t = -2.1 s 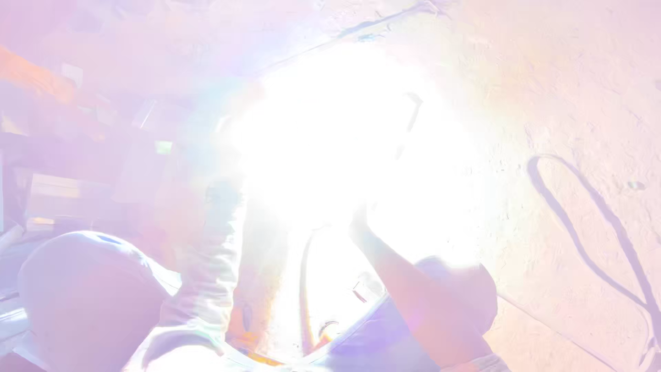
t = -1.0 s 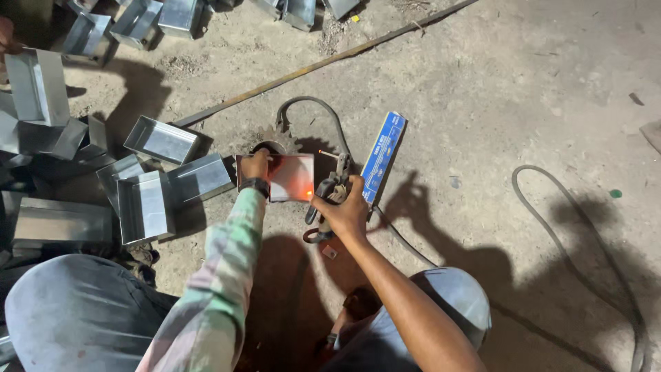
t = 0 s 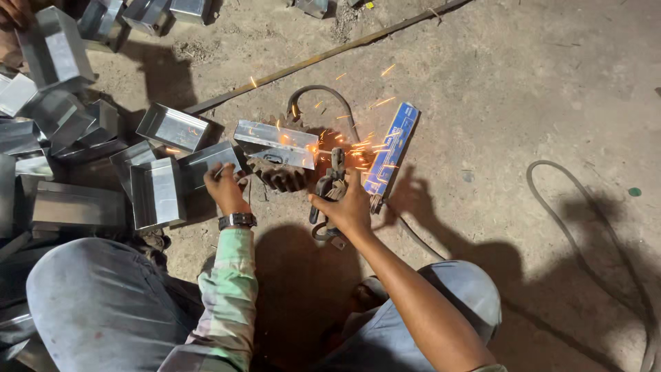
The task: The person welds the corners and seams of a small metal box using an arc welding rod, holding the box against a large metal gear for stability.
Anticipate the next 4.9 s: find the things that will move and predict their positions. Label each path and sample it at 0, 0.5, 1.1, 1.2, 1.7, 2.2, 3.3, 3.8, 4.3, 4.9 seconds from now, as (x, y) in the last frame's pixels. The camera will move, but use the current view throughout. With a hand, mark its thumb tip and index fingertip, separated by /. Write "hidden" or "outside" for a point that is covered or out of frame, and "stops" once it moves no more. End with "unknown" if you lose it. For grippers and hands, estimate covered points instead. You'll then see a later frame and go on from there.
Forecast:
left hand: (228, 161)/(219, 162) (227, 164)/(219, 163) (234, 167)/(225, 164) (236, 165)/(227, 164) (266, 128)/(256, 121) (294, 143)/(291, 140) (240, 140)/(238, 139) (240, 140)/(238, 139) (277, 165)/(279, 155) (256, 148)/(255, 145)
right hand: (310, 196)/(342, 172) (318, 194)/(334, 178) (325, 197)/(330, 177) (319, 199)/(323, 181) (319, 186)/(355, 168) (314, 189)/(355, 168) (308, 196)/(344, 174) (309, 197)/(347, 173) (345, 171)/(351, 171) (313, 192)/(346, 180)

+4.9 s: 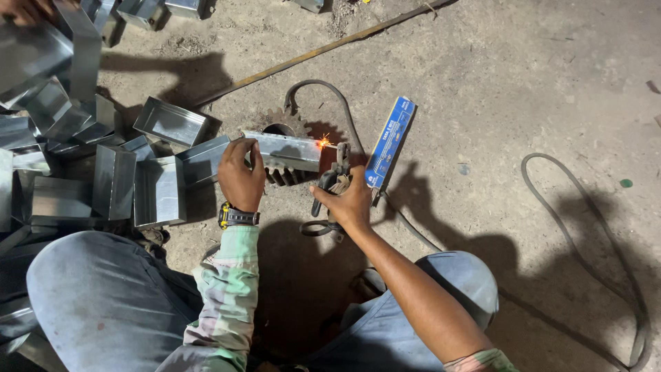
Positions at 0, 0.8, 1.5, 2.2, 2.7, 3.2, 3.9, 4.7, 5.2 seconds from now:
welding electrode holder with rod: (334, 176) (329, 177) (328, 180) (398, 164) (412, 158) (411, 159) (400, 163) (341, 161) (330, 168)
small galvanized metal box: (281, 151) (276, 153) (278, 154) (282, 149) (272, 82) outside hidden hidden hidden
small galvanized metal box: (160, 190) (160, 190) (160, 190) (160, 190) (160, 190) (160, 190) (142, 164) (264, 129) (274, 131)
left hand: (255, 145)/(253, 143) (248, 145)/(245, 143) (248, 148)/(241, 146) (277, 154)/(284, 141) (260, 108)/(260, 90) (213, 80)/(191, 59) (182, 186)/(178, 187) (290, 128)/(290, 127) (242, 163)/(234, 161)
right hand: (312, 189)/(344, 177) (307, 191)/(335, 177) (308, 192)/(331, 174) (410, 142)/(409, 149) (426, 142)/(435, 149) (420, 142)/(432, 150) (404, 144)/(419, 148) (323, 174)/(353, 154) (310, 181)/(343, 159)

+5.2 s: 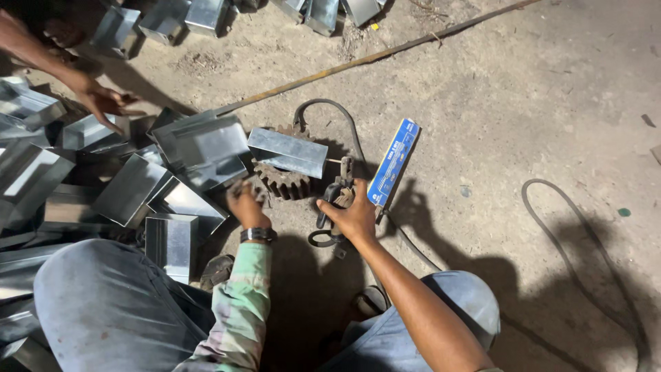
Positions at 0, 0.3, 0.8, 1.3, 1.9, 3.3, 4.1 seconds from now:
small galvanized metal box: (288, 152) (288, 152) hidden hidden (282, 154) (288, 168) (285, 172)
left hand: (250, 181)/(242, 179) (231, 180)/(222, 178) (230, 182)/(219, 181) (237, 185)/(226, 183) (271, 153)/(260, 154) (238, 167)/(236, 162) (244, 171)/(240, 166)
right hand: (319, 203)/(352, 182) (315, 206)/(345, 185) (318, 203)/(327, 181) (315, 209)/(320, 201) (322, 197)/(354, 179) (316, 202)/(350, 181) (316, 203)/(340, 188)

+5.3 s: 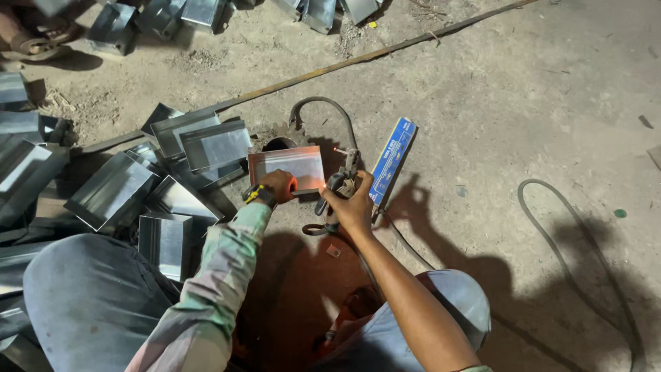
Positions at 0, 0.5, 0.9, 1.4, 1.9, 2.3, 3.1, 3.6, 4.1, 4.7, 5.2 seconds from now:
welding electrode holder with rod: (341, 181) (337, 182) (331, 185) (327, 187) (328, 190) (324, 187) (340, 180) (336, 182) (326, 187) stops
small galvanized metal box: (286, 170) (285, 165) (279, 152) (275, 154) (275, 154) (275, 154) (282, 146) (283, 166) (277, 166) stops
left hand: (294, 193)/(293, 189) (272, 142)/(270, 142) (265, 144)/(260, 146) (237, 188)/(229, 187) (239, 188)/(228, 187) (242, 189)/(233, 188) (279, 127)/(274, 125) (295, 153)/(291, 146) (242, 173)/(237, 166) (238, 174)/(223, 166) (244, 171)/(230, 162)
right hand: (321, 190)/(358, 174) (318, 191)/(354, 172) (313, 199)/(347, 174) (308, 201)/(342, 175) (340, 193)/(339, 179) (330, 195)/(332, 176) (319, 190)/(355, 171) (314, 194)/(353, 173) (308, 201)/(343, 177) (311, 204)/(336, 184) (315, 196)/(342, 176)

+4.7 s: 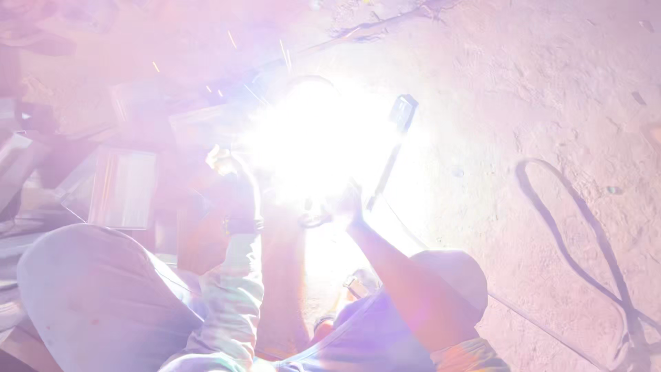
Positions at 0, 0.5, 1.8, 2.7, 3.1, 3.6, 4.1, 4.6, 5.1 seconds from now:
welding electrode holder with rod: (327, 167) (329, 167) (399, 149) (368, 164) (341, 158) (330, 160) (327, 160) stops
small galvanized metal box: (124, 187) (124, 187) hidden (184, 133) (274, 121) stops
left hand: (232, 154)/(215, 145) (239, 150)/(223, 141) outside (209, 129)/(205, 130) (283, 121)/(283, 119) (221, 162)/(216, 161) (219, 164)/(211, 163) stops
right hand: (309, 184)/(335, 163) (313, 176)/(341, 155) (390, 138)/(420, 146) (359, 154)/(390, 145) (324, 170)/(357, 150) (314, 174)/(345, 148) (310, 175)/(342, 148) (307, 173)/(336, 145) (308, 177)/(335, 153)

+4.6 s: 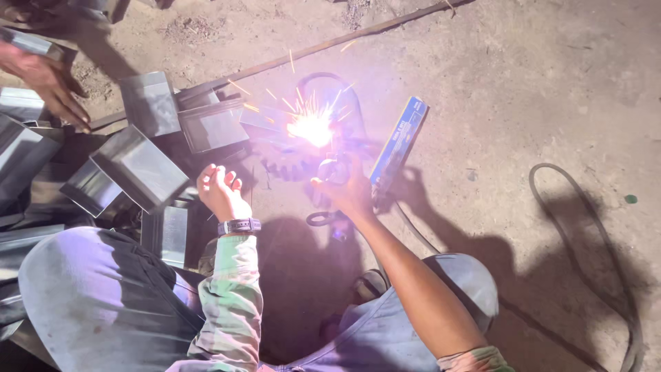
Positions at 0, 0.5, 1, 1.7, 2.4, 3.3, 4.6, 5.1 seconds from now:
left hand: (220, 170)/(213, 169) (222, 170)/(214, 170) (231, 170)/(223, 168) (258, 168)/(255, 165) (255, 171)/(250, 168) stops
right hand: (314, 181)/(345, 152) (315, 184)/(344, 160) (315, 183)/(332, 160) (315, 181)/(348, 156) (312, 181)/(344, 155) (310, 184)/(343, 156) (309, 184)/(342, 157) (309, 182)/(339, 154)

